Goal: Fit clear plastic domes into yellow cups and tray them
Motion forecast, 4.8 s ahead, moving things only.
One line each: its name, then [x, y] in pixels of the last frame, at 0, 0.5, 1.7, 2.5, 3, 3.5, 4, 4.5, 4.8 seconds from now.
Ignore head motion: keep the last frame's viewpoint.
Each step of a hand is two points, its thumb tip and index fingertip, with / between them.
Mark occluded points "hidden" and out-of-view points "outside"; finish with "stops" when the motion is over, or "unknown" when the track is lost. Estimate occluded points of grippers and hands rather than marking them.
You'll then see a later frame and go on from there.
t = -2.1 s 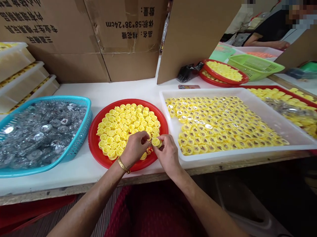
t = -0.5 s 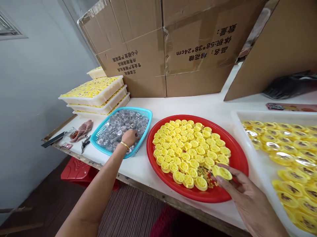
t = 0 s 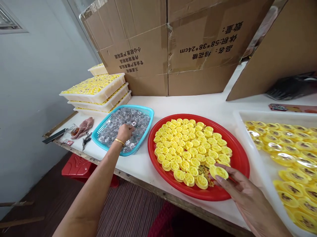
yellow plastic cup: [218, 172] [210, 171] [234, 174] [232, 172] [234, 173] [233, 173] [235, 175] [231, 176] [232, 176]
clear plastic dome: [133, 124] [164, 144] [214, 171] [225, 176] [226, 176] [230, 177] [223, 171] [231, 175] [232, 175]
left hand: [135, 130]/[136, 133] [167, 143]/[165, 142] [217, 177]/[209, 160] [231, 183]/[226, 157] [232, 181]/[216, 157] [235, 182]/[220, 158] [222, 170]/[217, 164] [230, 173]/[224, 167] [236, 175]/[226, 167]
right hand: [215, 173]/[215, 165] [210, 172]/[208, 163] [241, 174]/[230, 165] [232, 173]/[229, 166] [237, 176]/[232, 166] [239, 177]/[233, 166] [250, 176]/[235, 167] [243, 177]/[234, 169] [242, 179]/[236, 167]

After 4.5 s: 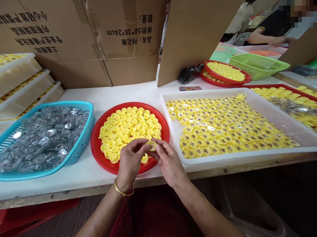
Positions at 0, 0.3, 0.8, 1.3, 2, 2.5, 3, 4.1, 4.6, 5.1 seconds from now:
yellow plastic cup: [152, 146] [152, 146] [153, 148] [157, 146] [181, 128] [175, 123] [172, 117] [171, 112] hidden hidden
clear plastic dome: [151, 145] [152, 145] [153, 147] [157, 146] [181, 127] hidden hidden hidden hidden hidden
left hand: [150, 144]/[148, 141] [153, 144]/[149, 141] [156, 145]/[150, 146] [157, 146]/[154, 146] [166, 147]/[159, 132] [151, 148]/[150, 147] [154, 154]/[152, 153] [155, 157]/[154, 155] unknown
right hand: [156, 144]/[153, 140] [157, 146]/[156, 138] [157, 145]/[156, 139] [158, 145]/[158, 140] [183, 124]/[177, 122] [176, 121]/[175, 121] [172, 120]/[172, 116] [174, 114]/[172, 112] [179, 115]/[178, 114] [151, 143]/[149, 137]

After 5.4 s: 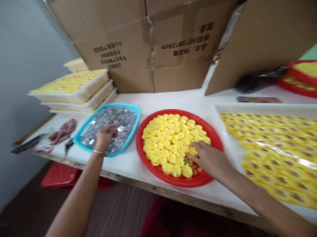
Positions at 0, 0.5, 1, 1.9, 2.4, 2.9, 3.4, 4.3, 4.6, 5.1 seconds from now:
yellow plastic cup: hidden [190, 155] [195, 157] [195, 159] [193, 158] [195, 155] [200, 156] [196, 155] stops
clear plastic dome: [115, 131] [149, 145] [173, 151] [182, 155] [180, 153] [186, 153] [191, 157] [184, 153] [197, 155] [196, 155]
left hand: [115, 128]/[116, 127] [150, 143]/[149, 143] [173, 151]/[174, 149] [180, 154]/[180, 148] [178, 151]/[179, 147] [186, 152]/[184, 148] [191, 155]/[185, 148] [182, 150]/[181, 146] [198, 155]/[191, 150] [199, 156]/[189, 153]
right hand: [190, 155]/[189, 147] [190, 156]/[191, 151] [195, 158]/[196, 154] [194, 161]/[191, 152] [191, 160]/[192, 151] [194, 161]/[194, 150] [198, 161]/[198, 151] [194, 159]/[196, 149] [193, 160]/[197, 146] [195, 162]/[195, 149]

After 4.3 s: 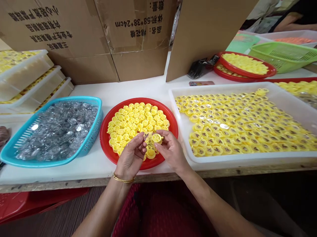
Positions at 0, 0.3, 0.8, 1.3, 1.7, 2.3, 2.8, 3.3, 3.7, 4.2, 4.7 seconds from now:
clear plastic dome: [146, 138] [155, 137] [156, 138] [155, 138] [155, 138] [157, 140] [155, 142] [156, 140] stops
left hand: [143, 136]/[143, 132] [155, 137]/[152, 134] [156, 138]/[150, 137] [157, 137]/[150, 136] [156, 136]/[151, 137] [156, 139]/[154, 142] [153, 138]/[151, 141] [155, 141]/[157, 135] [156, 147]/[160, 137] [156, 147]/[159, 137] [156, 145]/[157, 141]

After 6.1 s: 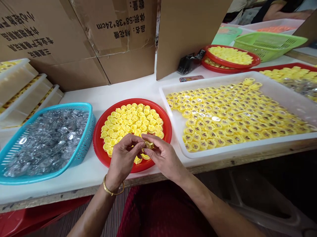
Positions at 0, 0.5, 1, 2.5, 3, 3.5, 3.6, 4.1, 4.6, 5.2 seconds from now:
yellow plastic cup: [147, 144] [148, 144] [150, 144] hidden [162, 140] [157, 139] [158, 140] [153, 143] [154, 144] [151, 147]
clear plastic dome: [147, 144] [148, 144] [150, 144] hidden hidden hidden hidden [153, 143] [154, 144] [151, 147]

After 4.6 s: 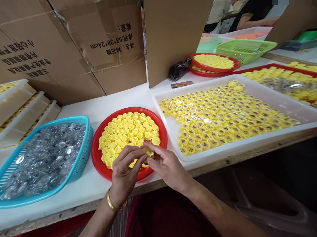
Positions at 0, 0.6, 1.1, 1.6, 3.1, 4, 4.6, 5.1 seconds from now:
left hand: [145, 156]/[149, 153] [145, 153]/[144, 154] [146, 151]/[145, 154] [145, 151]/[145, 154] [145, 151]/[143, 151] [147, 154]/[143, 156] [147, 153]/[145, 157] [144, 152]/[147, 150]
right hand: [146, 158]/[142, 142] [142, 160]/[137, 147] [144, 158]/[139, 147] [145, 157]/[140, 146] [145, 155]/[143, 143] [144, 159]/[140, 149] [146, 156]/[140, 148] [150, 148]/[143, 146]

